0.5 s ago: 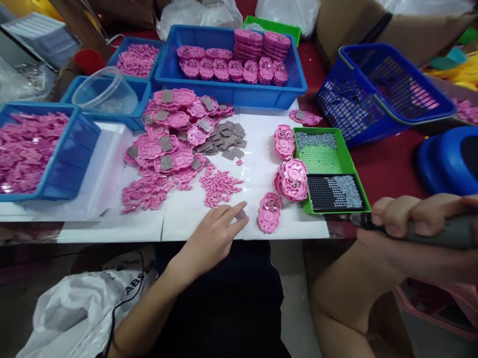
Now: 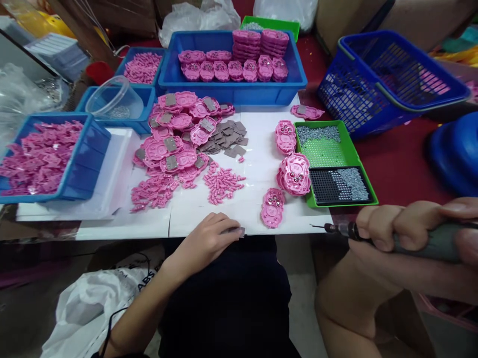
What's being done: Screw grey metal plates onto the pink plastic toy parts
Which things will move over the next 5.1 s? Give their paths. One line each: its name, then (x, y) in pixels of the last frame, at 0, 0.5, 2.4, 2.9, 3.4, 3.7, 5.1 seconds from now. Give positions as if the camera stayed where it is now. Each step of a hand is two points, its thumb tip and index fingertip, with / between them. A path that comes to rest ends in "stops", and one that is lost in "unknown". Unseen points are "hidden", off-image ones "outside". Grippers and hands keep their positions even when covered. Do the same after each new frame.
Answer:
grey electric screwdriver: (437, 242) (440, 249) hidden hidden hidden (405, 226) hidden
pink plastic toy part: (273, 208) (273, 209) (270, 211) (269, 215) (271, 213) (273, 221) (274, 219)
grey metal plate: (240, 232) hidden (271, 210) stops
left hand: (238, 238)/(246, 234) (276, 204)/(279, 204) (295, 236)/(293, 236) (299, 243)/(296, 242) (293, 239)/(294, 228) (271, 215)/(277, 211) (270, 217)/(278, 211)
right hand: (454, 232)/(457, 211) (461, 244)/(454, 220) unknown

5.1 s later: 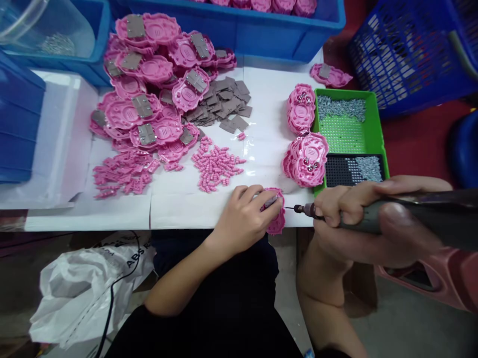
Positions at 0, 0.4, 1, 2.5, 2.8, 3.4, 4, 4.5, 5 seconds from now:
grey electric screwdriver: hidden (412, 214) hidden outside outside outside (450, 181) (471, 183) outside

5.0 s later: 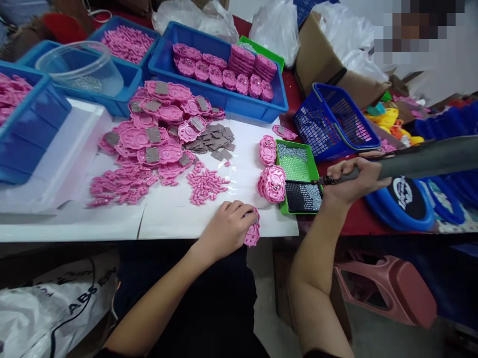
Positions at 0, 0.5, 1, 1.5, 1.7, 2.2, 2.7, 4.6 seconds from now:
grey electric screwdriver: (407, 162) (390, 158) (397, 175) (331, 189) (325, 183) (321, 179) (320, 173) (401, 201)
left hand: (248, 222)/(256, 219) (252, 221)/(259, 216) (255, 223)/(258, 214) (252, 222)/(257, 213) (251, 221)/(256, 211) (251, 221)/(257, 211) (250, 221)/(256, 211) (258, 221)/(257, 208)
right hand: (358, 161)/(364, 158) (348, 158)/(353, 158) (364, 167)/(363, 166) (280, 190)/(287, 184) (276, 188)/(285, 182) (265, 190)/(277, 184) (262, 199)/(267, 189) (393, 183)/(367, 189)

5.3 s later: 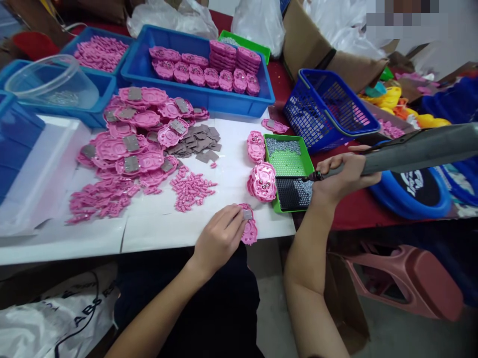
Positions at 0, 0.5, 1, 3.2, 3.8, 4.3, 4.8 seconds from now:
grey electric screwdriver: (400, 154) (392, 152) hidden (292, 203) (322, 189) (367, 212) (344, 215)
pink plastic toy part: (248, 225) (249, 225) (249, 240) (250, 239) (249, 241) (249, 236) (253, 239)
grey metal plate: (246, 215) (249, 214) (250, 229) (249, 226) (249, 226) stops
left hand: (244, 221)/(248, 213) (245, 222)/(251, 212) (250, 233)/(256, 219) (242, 230)/(251, 218) (246, 231)/(250, 219) (252, 238)/(253, 227) (255, 257)/(252, 236)

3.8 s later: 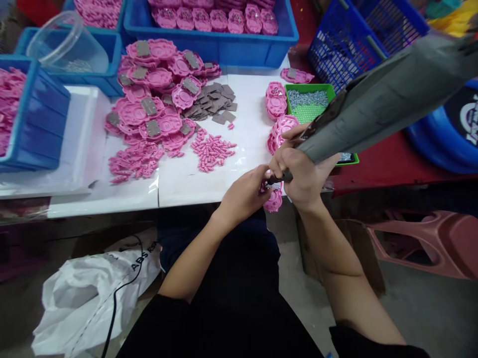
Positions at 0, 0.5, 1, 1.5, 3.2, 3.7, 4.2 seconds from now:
grey electric screwdriver: (373, 104) (431, 125) (400, 131) (345, 137) (403, 148) (434, 140) (461, 133)
pink plastic toy part: (273, 197) (273, 192) (278, 192) (277, 193) (273, 188) (269, 183) (154, 40)
left hand: (268, 189)/(273, 176) (276, 193)/(276, 183) (280, 210)/(276, 192) (275, 191)/(273, 185) (272, 185)/(272, 189) (275, 201)/(277, 192) (179, 61)/(186, 66)
right hand: (280, 149)/(288, 138) (370, 124)/(384, 110) (321, 146)/(328, 141) (291, 153)/(298, 145) (396, 142)/(395, 133) unknown

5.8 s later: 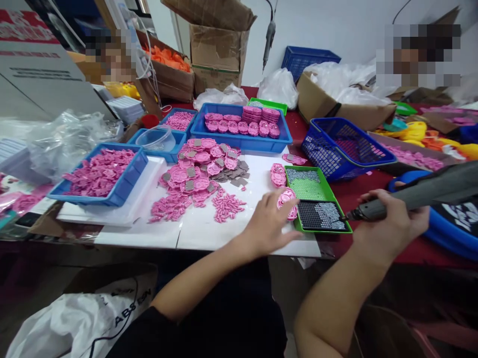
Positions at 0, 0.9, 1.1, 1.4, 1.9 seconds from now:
grey electric screwdriver: (426, 192) (423, 199) (423, 199) (418, 201) (403, 204)
pink plastic toy part: (288, 203) (290, 206) (288, 207) (270, 205) (268, 208)
left hand: (299, 237)/(299, 207) (288, 225)/(303, 190) (289, 223)/(303, 189) (273, 223)/(287, 186) (270, 229)/(279, 190)

